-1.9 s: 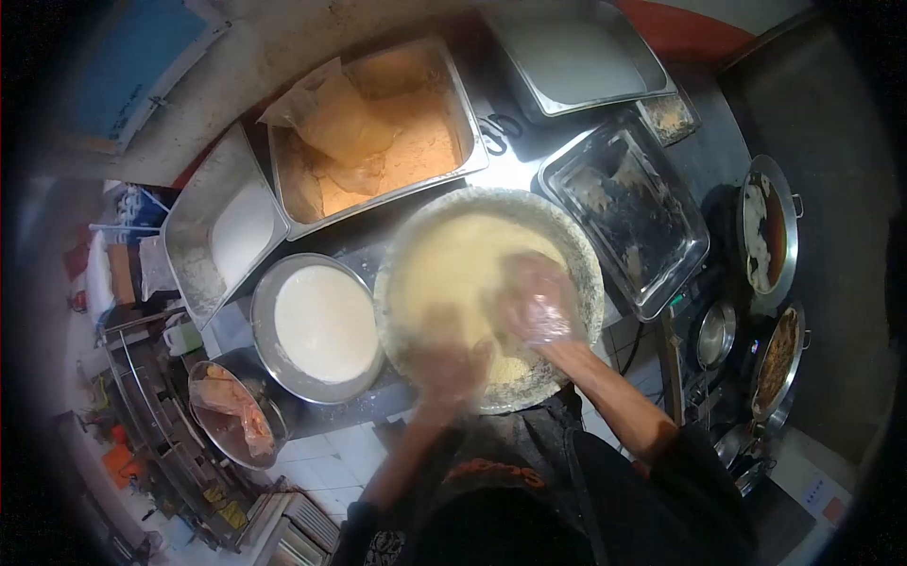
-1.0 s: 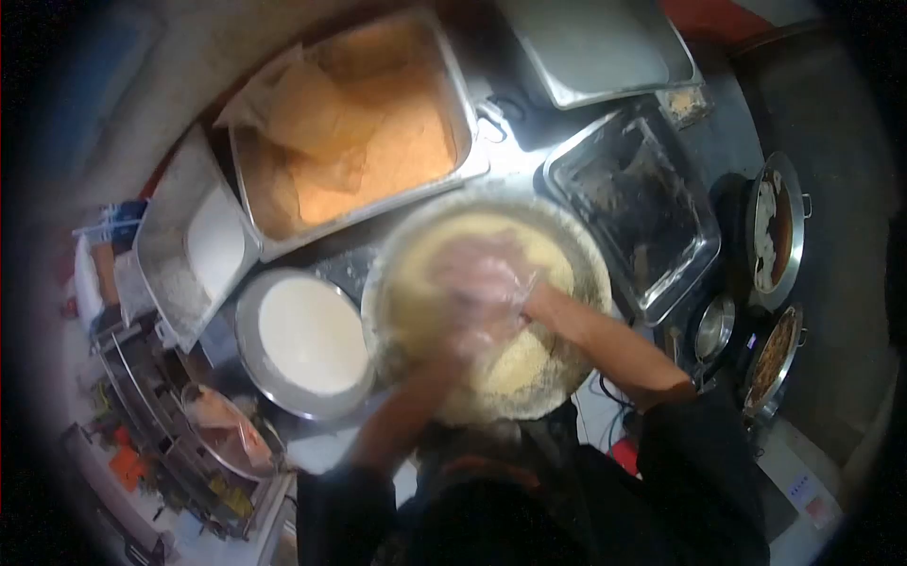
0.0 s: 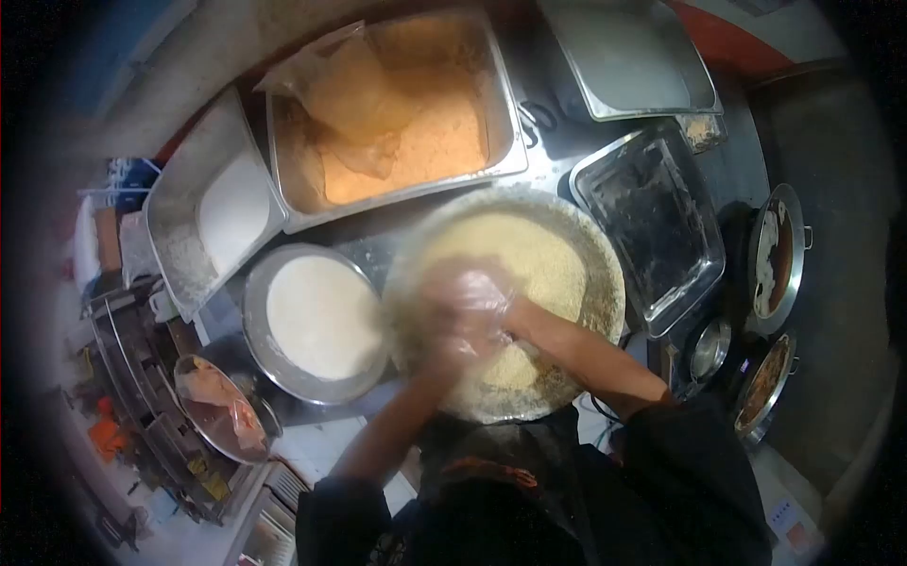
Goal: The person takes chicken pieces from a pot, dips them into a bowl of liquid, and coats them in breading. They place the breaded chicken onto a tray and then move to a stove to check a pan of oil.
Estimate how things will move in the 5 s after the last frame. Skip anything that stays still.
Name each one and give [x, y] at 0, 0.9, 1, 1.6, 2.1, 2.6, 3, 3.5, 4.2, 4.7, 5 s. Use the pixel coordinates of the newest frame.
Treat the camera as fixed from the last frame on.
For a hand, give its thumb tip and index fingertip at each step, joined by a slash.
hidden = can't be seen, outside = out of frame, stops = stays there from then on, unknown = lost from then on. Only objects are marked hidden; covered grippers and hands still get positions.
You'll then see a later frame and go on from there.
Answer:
breaded chicken piece: hidden hidden hidden hidden hidden [524, 303] [524, 298] [661, 246] [610, 172] [606, 198] [606, 198]
left hand: [498, 323]/[492, 290] [517, 296]/[516, 270] [511, 295]/[511, 269] [517, 323]/[505, 289] [522, 384]/[513, 341] [521, 403]/[509, 356] [515, 423]/[512, 387] [503, 407]/[495, 388] [496, 389]/[498, 372] [257, 445]/[251, 435] [254, 422]/[243, 408]
right hand: [444, 312]/[424, 286] [461, 289]/[443, 263] [452, 286]/[437, 252] [456, 282]/[446, 252] [507, 292]/[536, 263] [498, 300]/[522, 285] [519, 315]/[538, 277] [674, 258]/[678, 231] [628, 164]/[625, 168] [601, 240]/[598, 213] [511, 305]/[510, 273]

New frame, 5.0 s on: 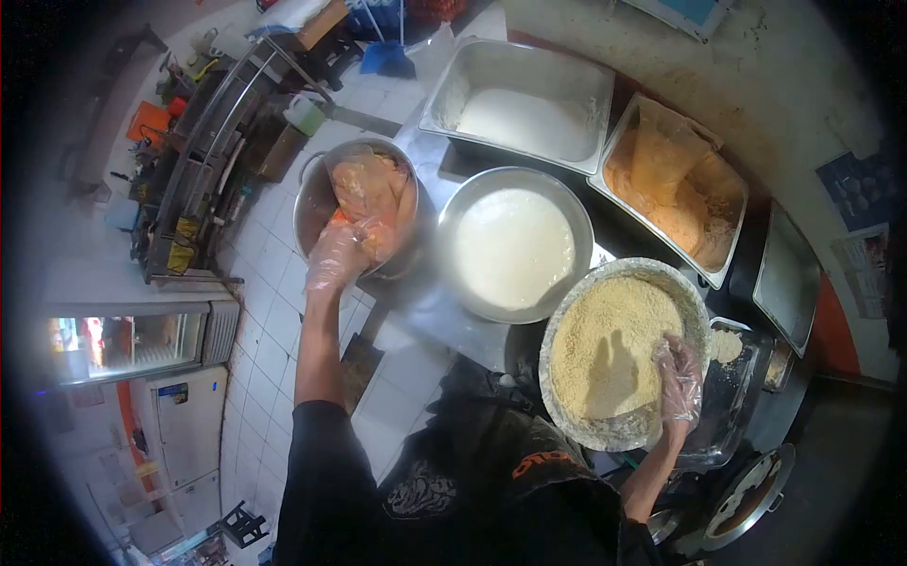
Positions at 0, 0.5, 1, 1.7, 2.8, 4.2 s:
chicken piece: hidden [352, 242] [492, 270] [533, 271] [532, 239] [528, 225]
left hand: [372, 247]/[373, 229] [340, 230]/[349, 221] [477, 257]/[476, 250] [489, 272]/[502, 270] [457, 283]/[447, 272] [569, 363]/[574, 342]
right hand: [662, 349]/[671, 333] [592, 313]/[598, 290] [524, 278]/[521, 273] [518, 274]/[535, 255] [516, 238]/[528, 239] [532, 229]/[540, 221]

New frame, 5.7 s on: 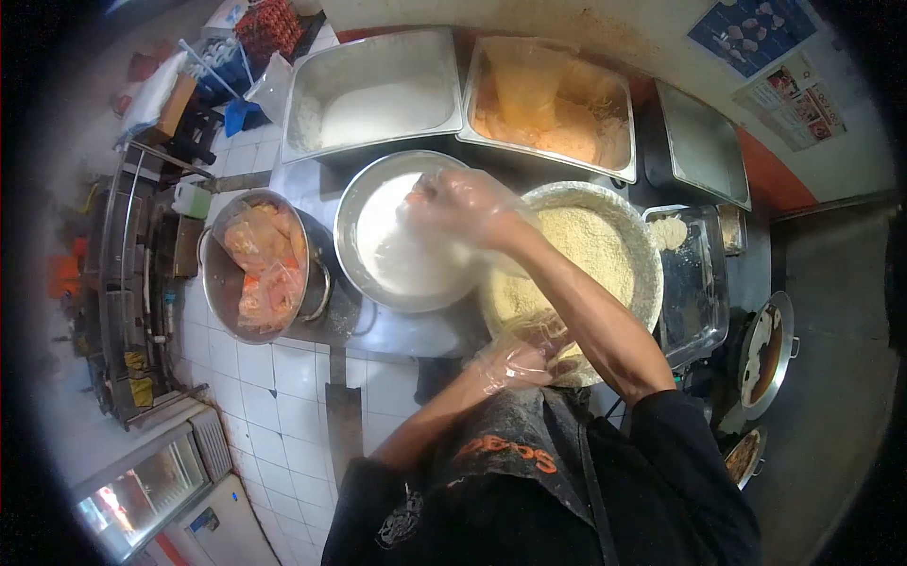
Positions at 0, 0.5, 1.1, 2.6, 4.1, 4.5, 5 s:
chicken piece: [419, 207] [559, 256] [561, 268] hidden hidden hidden hidden
left hand: [569, 359]/[577, 326] [558, 364]/[569, 335] [565, 316]/[530, 298] [584, 279]/[592, 276] [568, 311]/[560, 297] [564, 323]/[550, 309] [559, 323]/[564, 296]
right hand: [411, 208]/[431, 211] [556, 257]/[565, 252] [577, 294]/[581, 309] [591, 262]/[594, 254] [530, 272]/[524, 251] [515, 280]/[509, 260] [512, 276]/[511, 252]

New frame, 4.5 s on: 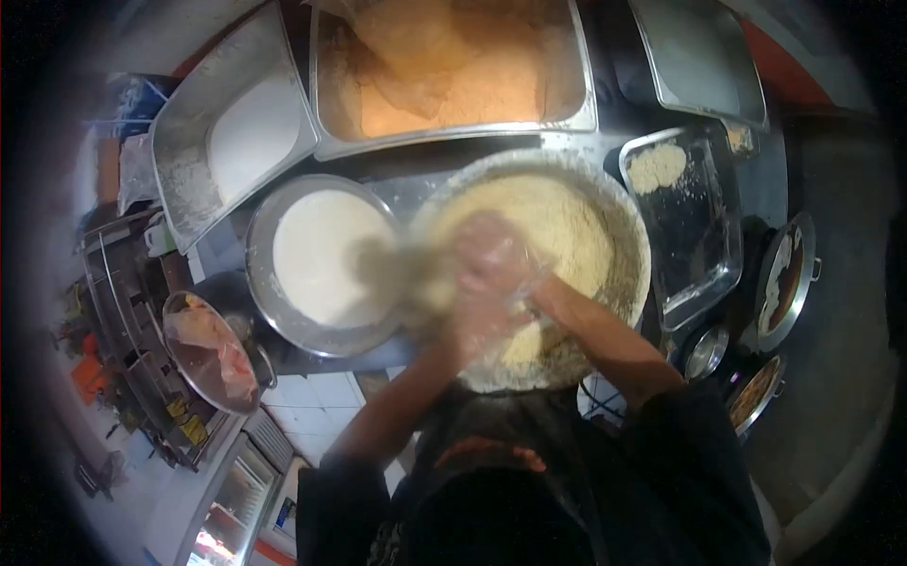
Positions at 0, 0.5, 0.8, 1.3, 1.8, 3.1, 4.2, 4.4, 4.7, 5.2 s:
chicken piece: hidden hidden hidden hidden hidden hidden hidden hidden [546, 285] [559, 318]
left hand: [530, 316]/[515, 291] [521, 323]/[521, 291] [515, 313]/[508, 287] [549, 305]/[527, 255] [552, 310]/[551, 269] [522, 334]/[508, 288] [505, 347]/[506, 332] [507, 346]/[507, 329] [506, 348]/[506, 331] [505, 352]/[507, 342]
right hand: [457, 287]/[447, 259] [451, 284]/[446, 249] [458, 276]/[453, 242] [530, 249]/[535, 230] [500, 253]/[483, 233] [465, 272]/[458, 237] [546, 262]/[553, 245] [545, 244]/[545, 236] [530, 265]/[541, 254] [552, 308]/[573, 279]

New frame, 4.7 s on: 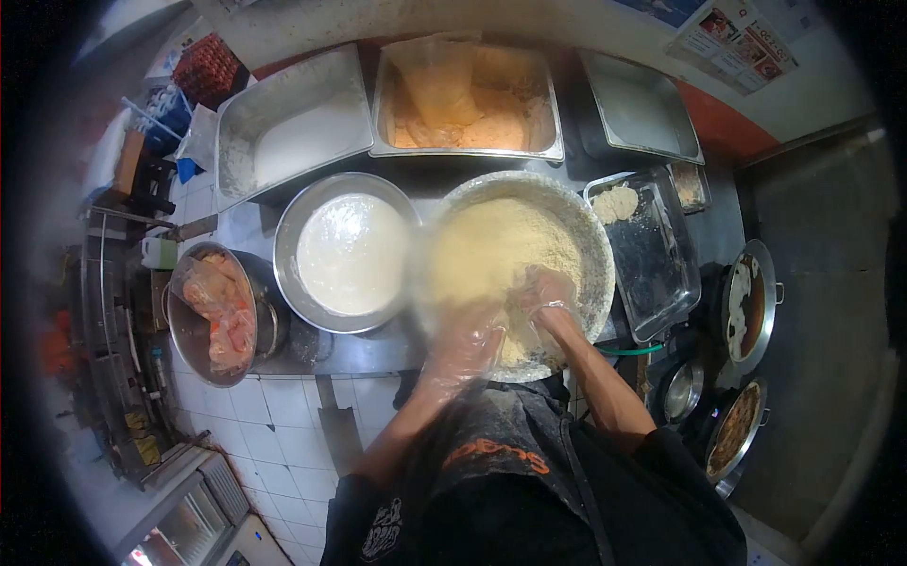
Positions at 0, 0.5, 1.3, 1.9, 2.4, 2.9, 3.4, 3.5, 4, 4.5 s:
chicken piece: [529, 294] [545, 271] [672, 227] [627, 235] [625, 233] [619, 240] stops
left hand: [498, 329]/[499, 311] [498, 327]/[500, 317] [497, 324]/[497, 299] [492, 318]/[493, 295] [493, 317]/[493, 295] [507, 323]/[507, 300] [223, 337]/[221, 331] [232, 341]/[229, 331] [237, 324]/[225, 321] [240, 327]/[234, 317]
right hand: [514, 281]/[523, 276] [537, 277]/[551, 257] [676, 235]/[689, 214] [640, 227]/[641, 224] [620, 233]/[625, 225] [627, 232]/[631, 221] [533, 279]/[534, 256] [523, 277]/[526, 253] [495, 292]/[496, 267] [508, 297]/[510, 272]

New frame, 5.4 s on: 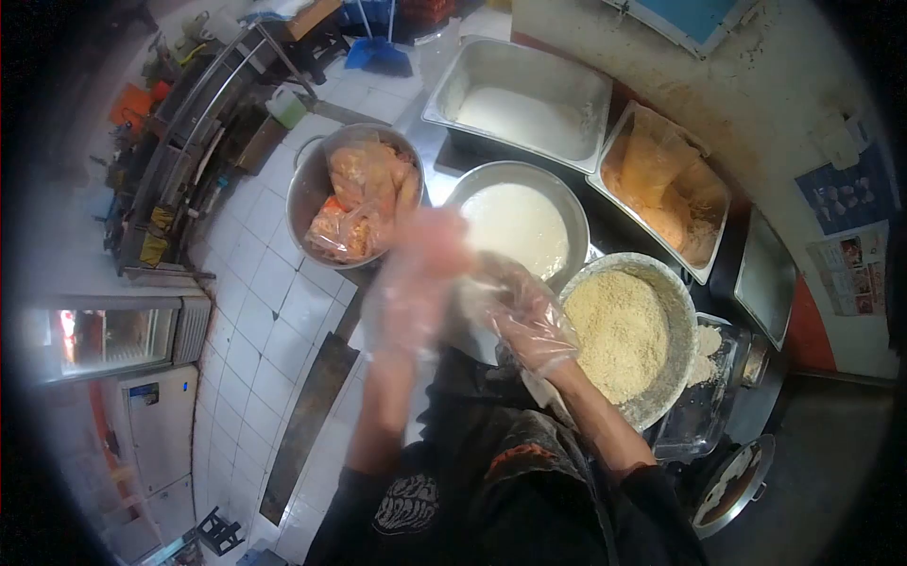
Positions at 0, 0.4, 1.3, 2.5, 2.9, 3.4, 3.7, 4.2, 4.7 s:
chicken piece: [439, 241] [524, 261] [519, 295] [543, 236] [545, 207] [508, 229] [518, 233] [527, 214] [571, 243]
left hand: [418, 243]/[426, 219] [499, 252]/[521, 236] [512, 305]/[514, 292] [488, 293]/[488, 283] [575, 358]/[574, 329] [619, 408]/[644, 400] [632, 339]/[654, 313] [584, 410]/[602, 383] [578, 416]/[575, 394]
right hand: [471, 304]/[484, 259] [531, 280]/[546, 249] [545, 289]/[555, 281] [533, 227]/[548, 226] [560, 195]/[575, 206] [507, 232]/[508, 231] [528, 275]/[528, 269] [527, 219]/[533, 212] [577, 238]/[586, 246]

